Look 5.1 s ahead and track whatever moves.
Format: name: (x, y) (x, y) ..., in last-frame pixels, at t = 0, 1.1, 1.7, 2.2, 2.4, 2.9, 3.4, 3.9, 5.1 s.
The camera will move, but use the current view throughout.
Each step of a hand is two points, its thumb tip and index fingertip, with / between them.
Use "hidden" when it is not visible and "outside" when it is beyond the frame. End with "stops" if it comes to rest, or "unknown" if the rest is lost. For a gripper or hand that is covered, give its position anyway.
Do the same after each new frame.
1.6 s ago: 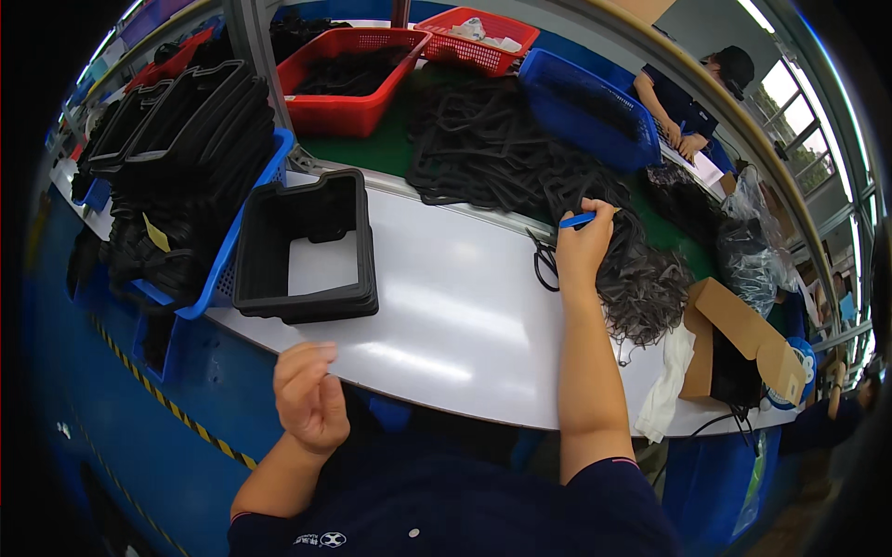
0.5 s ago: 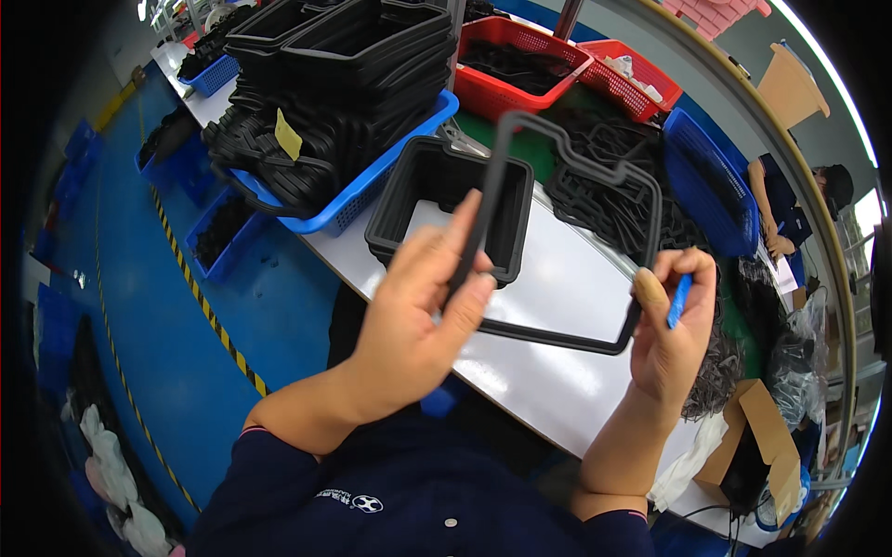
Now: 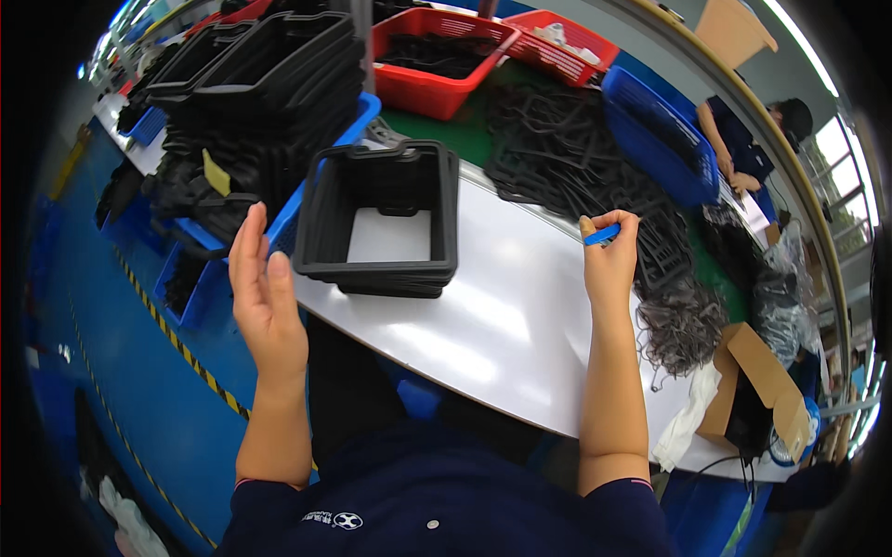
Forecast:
blue-handled trimming tool: (602, 234) (587, 296) (599, 271) (633, 259) (645, 264) (673, 224) (676, 181) (475, 113) (616, 286)
black rubber frame gasket: hidden (544, 275) (548, 282) (574, 279) (599, 282) (621, 249) (613, 223) (381, 194) (397, 202)
black rubber frame gasket: hidden (540, 271) (547, 275) (565, 269) (590, 292) (609, 264) (532, 252) (532, 252) (560, 256)
left hand: (275, 251)/(260, 207) (469, 349)/(475, 320) (501, 289)/(509, 252) (524, 291)/(519, 251) (563, 288)/(562, 266) (582, 275)/(580, 254) (572, 268)/(560, 218) (312, 222)/(301, 167) (505, 343)/(512, 329)
right hand: (582, 223)/(603, 222) (570, 295)/(585, 286) (583, 267)/(601, 263) (619, 256)/(630, 251) (631, 259)/(647, 254) (657, 218)/(669, 216) (653, 175)/(668, 169) (449, 120)/(470, 110) (584, 278)/(610, 270)

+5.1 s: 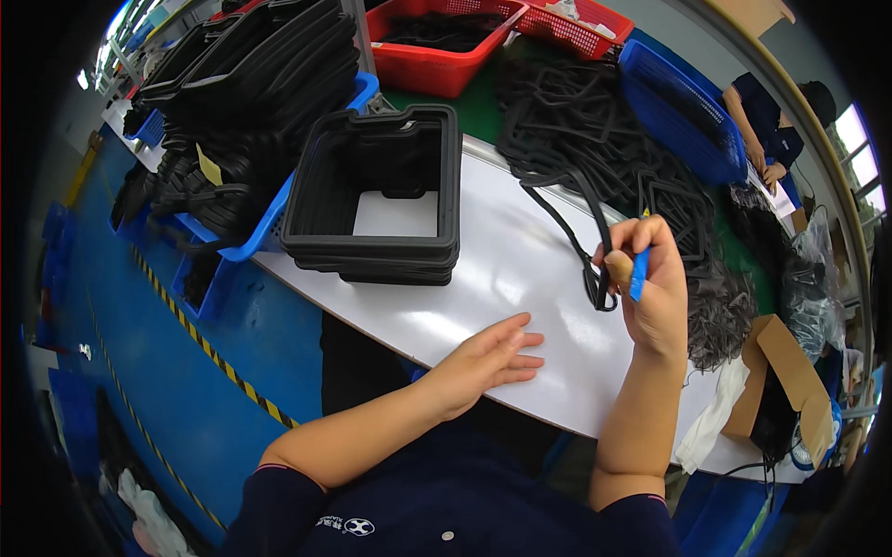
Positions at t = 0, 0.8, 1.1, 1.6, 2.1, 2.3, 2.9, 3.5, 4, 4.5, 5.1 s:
blue-handled trimming tool: (640, 269) (597, 310) (646, 226) (585, 228) (581, 264) (570, 261) (558, 261) (543, 261) (557, 263) (555, 254) (558, 254)
black rubber frame gasket: (574, 234) (542, 317) (468, 171) (381, 154) stops
left hand: (516, 332)/(526, 316) (518, 361)/(502, 283) (370, 244)/(349, 141) (276, 193)/(304, 164) (250, 298)/(215, 244) (496, 384)/(522, 374) (576, 349)/(597, 346) (573, 381)/(589, 391) (587, 386)/(597, 385) (597, 357)/(610, 353) (600, 351)/(611, 351)
right hand: (603, 260)/(633, 250) (584, 308)/(601, 300) (581, 207)/(623, 191) (549, 212)/(574, 211) (565, 264)/(592, 247) (568, 255)/(590, 236) (547, 227)/(562, 211) (550, 251)/(564, 236) (556, 258)/(574, 242) (552, 247)/(571, 242) (554, 249)/(571, 243)

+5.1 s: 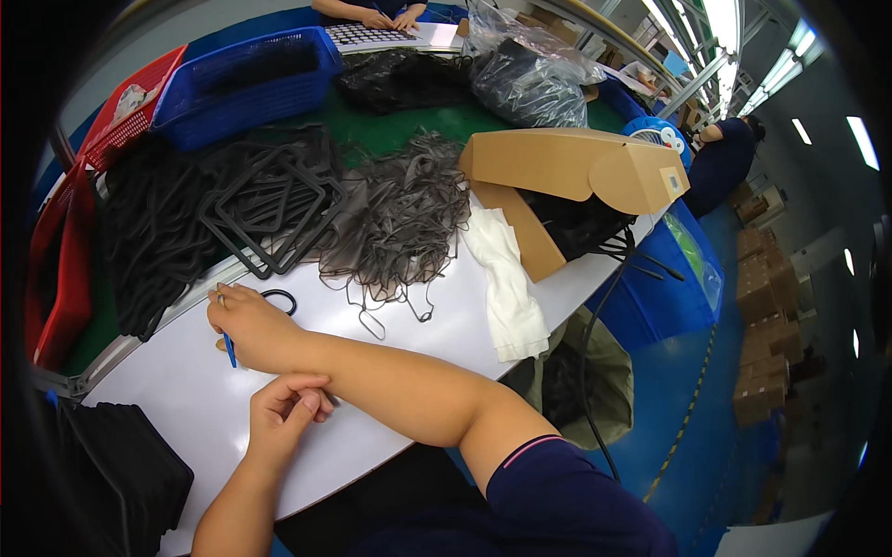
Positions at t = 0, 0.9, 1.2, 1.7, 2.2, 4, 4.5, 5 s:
blue-handled trimming tool: (229, 345) (224, 350) (224, 351) (230, 353) hidden (239, 360) stops
left hand: (313, 394)/(324, 379) (324, 413)/(332, 392) (330, 420)/(337, 397) (337, 421)/(344, 397) (344, 428)/(355, 402) (353, 432)/(364, 408) stops

